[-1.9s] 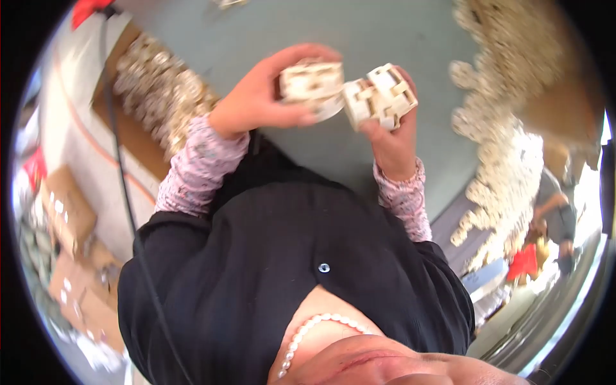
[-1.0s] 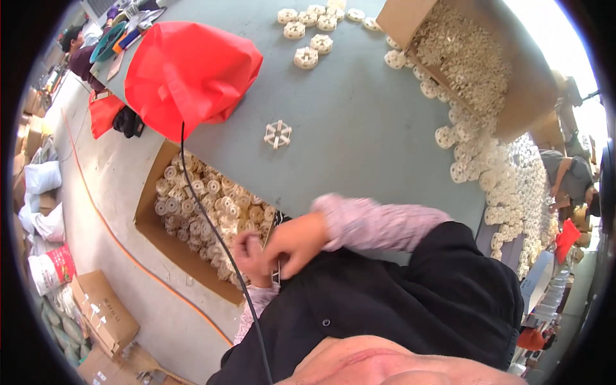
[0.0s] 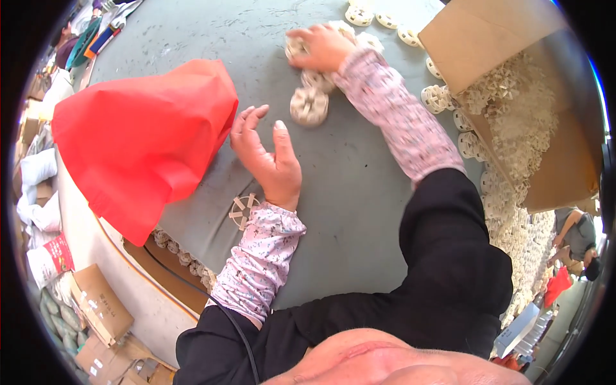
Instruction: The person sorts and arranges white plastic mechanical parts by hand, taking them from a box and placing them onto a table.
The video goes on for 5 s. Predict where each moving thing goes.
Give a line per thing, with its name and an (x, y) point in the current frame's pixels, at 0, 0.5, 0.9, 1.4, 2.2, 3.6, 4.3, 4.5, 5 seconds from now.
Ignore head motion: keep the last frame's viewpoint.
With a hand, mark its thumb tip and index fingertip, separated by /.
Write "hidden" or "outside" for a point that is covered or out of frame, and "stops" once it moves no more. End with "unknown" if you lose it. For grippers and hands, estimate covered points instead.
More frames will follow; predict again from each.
white plastic wheel: (309, 106) (309, 106) (309, 106) (309, 106) (309, 106) (320, 153) (335, 244) (386, 256) (360, 269)
white plastic wheel: hidden (385, 236) (385, 236) (385, 236) (385, 236) (385, 236) (385, 236) (362, 250) (302, 283)
white plastic wheel: hidden (403, 203) (403, 203) (403, 203) (403, 203) (403, 203) (415, 210) (417, 183) (389, 160)
white plastic wheel: hidden (396, 175) (396, 175) (396, 175) (396, 175) (396, 175) (396, 175) (396, 175) (377, 166)
left hand: (277, 125)/(264, 109) (348, 124)/(328, 101) (301, 118)/(289, 107) (311, 115)/(302, 106) (318, 113)/(313, 107) (343, 136)/(327, 122) (349, 226)/(331, 191) (393, 239)/(382, 206) (370, 254)/(356, 224)
right hand: (291, 67)/(291, 36) (376, 23)/(389, 7) (358, 7)/outside (397, 10)/(418, 5) (416, 18)/(436, 16) (394, 170)/(403, 137) (401, 217)/(424, 190) (400, 188)/(429, 162) (364, 175)/(401, 139)

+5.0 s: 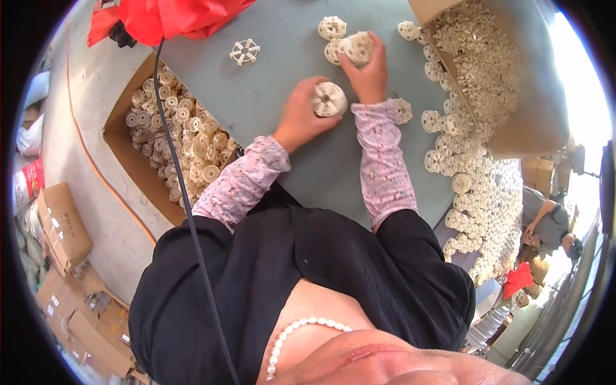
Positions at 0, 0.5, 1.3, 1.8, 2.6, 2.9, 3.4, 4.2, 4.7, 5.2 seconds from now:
thin white spoked plastic wheel: (244, 52) (244, 52) (244, 52) (244, 52) (244, 54) (261, 61) (330, 105) stops
white plastic wheel: (328, 99) (183, 142) hidden hidden hidden hidden hidden hidden hidden hidden
white plastic wheel: (273, 118) (215, 140) hidden hidden hidden hidden hidden hidden hidden hidden
white plastic wheel: (360, 47) (269, 96) hidden hidden hidden hidden hidden hidden hidden hidden
white plastic wheel: (350, 50) (286, 87) hidden hidden hidden hidden hidden hidden hidden hidden
white plastic wheel: (335, 52) (301, 78) hidden hidden hidden hidden hidden hidden hidden hidden
white plastic wheel: (332, 28) (332, 28) (332, 28) (332, 28) (332, 28) (332, 29) (342, 59) (359, 61) hidden hidden
white plastic wheel: (364, 44) (364, 44) (364, 44) (361, 35) (355, 21) (343, 24) (345, 49) (353, 52) (348, 56) (356, 56)
white plastic wheel: outside outside outside outside (361, 19) (350, 22) (347, 43) (350, 52) (346, 57) (356, 57)
left hand: (336, 118)/(328, 85) (203, 161)/(207, 119) (181, 172)/(196, 165) (171, 174)/(176, 179) (255, 60)/(247, 40) (273, 71)/(264, 50) (333, 35)/(351, 41) (340, 40)/(357, 47) (337, 44)/(353, 47) (351, 46)/(366, 49)
right hand: (339, 56)/(371, 34) (276, 108)/(291, 59) (198, 185)/(183, 163) outside (347, 28)/(369, 15) (327, 32)/(356, 13) (405, 47)/(406, 43) (453, 65)/(446, 62) (395, 30)/(422, 32) (401, 29)/(424, 32)

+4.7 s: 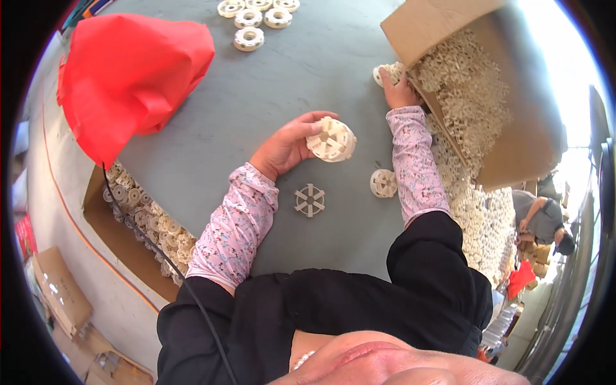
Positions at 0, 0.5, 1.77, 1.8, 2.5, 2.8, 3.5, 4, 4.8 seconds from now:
white plastic wheel: hidden hidden hidden hidden (300, 164) (179, 224) hidden hidden hidden
white plastic wheel: (331, 140) (344, 139) (339, 136) (336, 135) (281, 150) (162, 230) hidden hidden hidden
white plastic wheel: (329, 140) (342, 137) (336, 134) (333, 134) (268, 147) (148, 235) hidden hidden hidden
white plastic wheel: (387, 75) (394, 83) (375, 145) (375, 145) (358, 229) (337, 238) (212, 269) hidden hidden
white plastic wheel: hidden hidden (369, 175) (369, 175) (362, 216) (359, 233) hidden hidden hidden
white plastic wheel: hidden hidden hidden hidden (393, 223) (393, 223) (393, 223) (393, 223) (438, 199)
white plastic wheel: hidden hidden hidden hidden (407, 238) (407, 238) (407, 238) (424, 214) (443, 184)
left hand: (317, 122)/(335, 116) (334, 121)/(351, 117) (325, 121)/(344, 116) (322, 118)/(341, 114) (247, 129)/(297, 128) (136, 226)/(159, 202) (161, 246)/(177, 230) (165, 248)/(171, 246) (171, 235)/(173, 237)
right hand: (378, 72)/(407, 68) (385, 70)/(409, 68) (355, 80)/(366, 60) (353, 92)/(363, 70) (347, 233)/(359, 206) (358, 233)/(340, 207) (213, 283)/(201, 247) (370, 218)/(392, 202) (424, 186)/(456, 176)

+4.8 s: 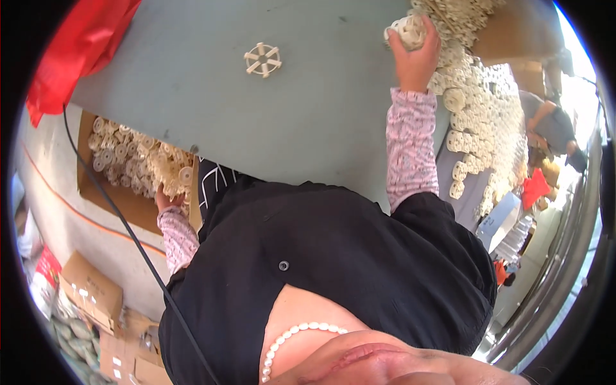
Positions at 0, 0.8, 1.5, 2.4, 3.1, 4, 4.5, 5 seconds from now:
white plastic wheel: (404, 36) (374, 86) hidden hidden hidden hidden hidden hidden
white plastic wheel: (412, 31) (378, 83) hidden hidden hidden hidden hidden hidden
stack of white plastic wheels: hidden hidden (358, 105) (333, 73) (149, 178) hidden hidden hidden
stack of white plastic wheels: hidden hidden (383, 84) (438, 77) (424, 85) (165, 192) hidden hidden
left hand: (160, 182)/(165, 184) (323, 123)/(332, 73) (363, 119)/(378, 88) (347, 84)/(338, 53) (148, 175)/(146, 165) (156, 197)/(161, 185) (144, 183)/(141, 181) outside
right hand: (388, 32)/(421, 16) (356, 95)/(390, 66) (393, 89)/(408, 68) (420, 71)/(449, 69) (420, 92)/(444, 78) (159, 166)/(140, 152) outside (445, 43)/(456, 37)

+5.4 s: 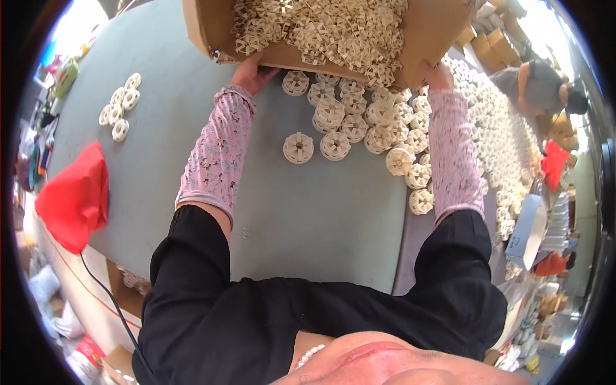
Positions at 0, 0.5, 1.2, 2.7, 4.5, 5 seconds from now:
cardboard box of thin plastic spokes: (327, 27) (238, 17) (230, 0) hidden (162, 185) (162, 185)
white plastic wheel: (298, 147) (298, 147) (298, 147) (298, 205) (154, 311) hidden
stack of white plastic wheels: hidden hidden hidden (354, 198) (161, 286) hidden
left hand: (263, 47)/(268, 51) (203, 62)/(207, 58) (220, 39)/(231, 36) (313, 206)/(299, 184) (145, 316)/(151, 292) (175, 300)/(176, 290)
right hand: (416, 60)/(423, 63) (343, 22)/(347, 20) (276, 82)/(274, 69) (350, 211)/(360, 181) (175, 298)/(149, 262) (180, 311)/(169, 297)

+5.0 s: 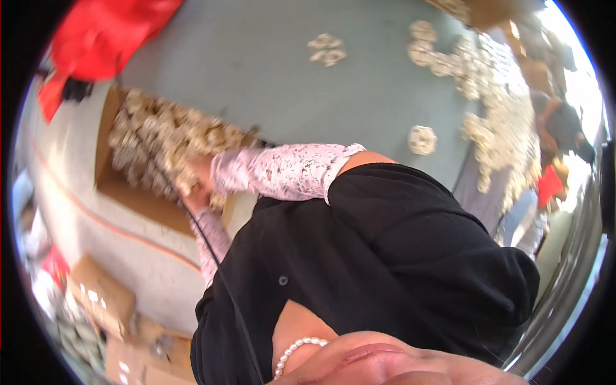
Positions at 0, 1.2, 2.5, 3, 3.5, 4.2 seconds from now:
thin white spoked plastic wheel: (326, 49) (395, 39) (383, 37) stops
stack of white plastic wheels: hidden (421, 111) (435, 85) (238, 195) hidden hidden
stack of white plastic wheels: hidden (388, 96) (174, 172) hidden hidden hidden
left hand: (184, 187)/(186, 176) (398, 63)/(396, 35) (188, 166)/(172, 169) (206, 191)/(222, 166) (175, 196)/(173, 191) (407, 158)/(425, 121)
right hand: (195, 198)/(184, 180) (462, 78)/(476, 74) (423, 103)/(436, 67) (254, 190)/(218, 179) (425, 119)/(438, 108) (485, 130)/(488, 121)

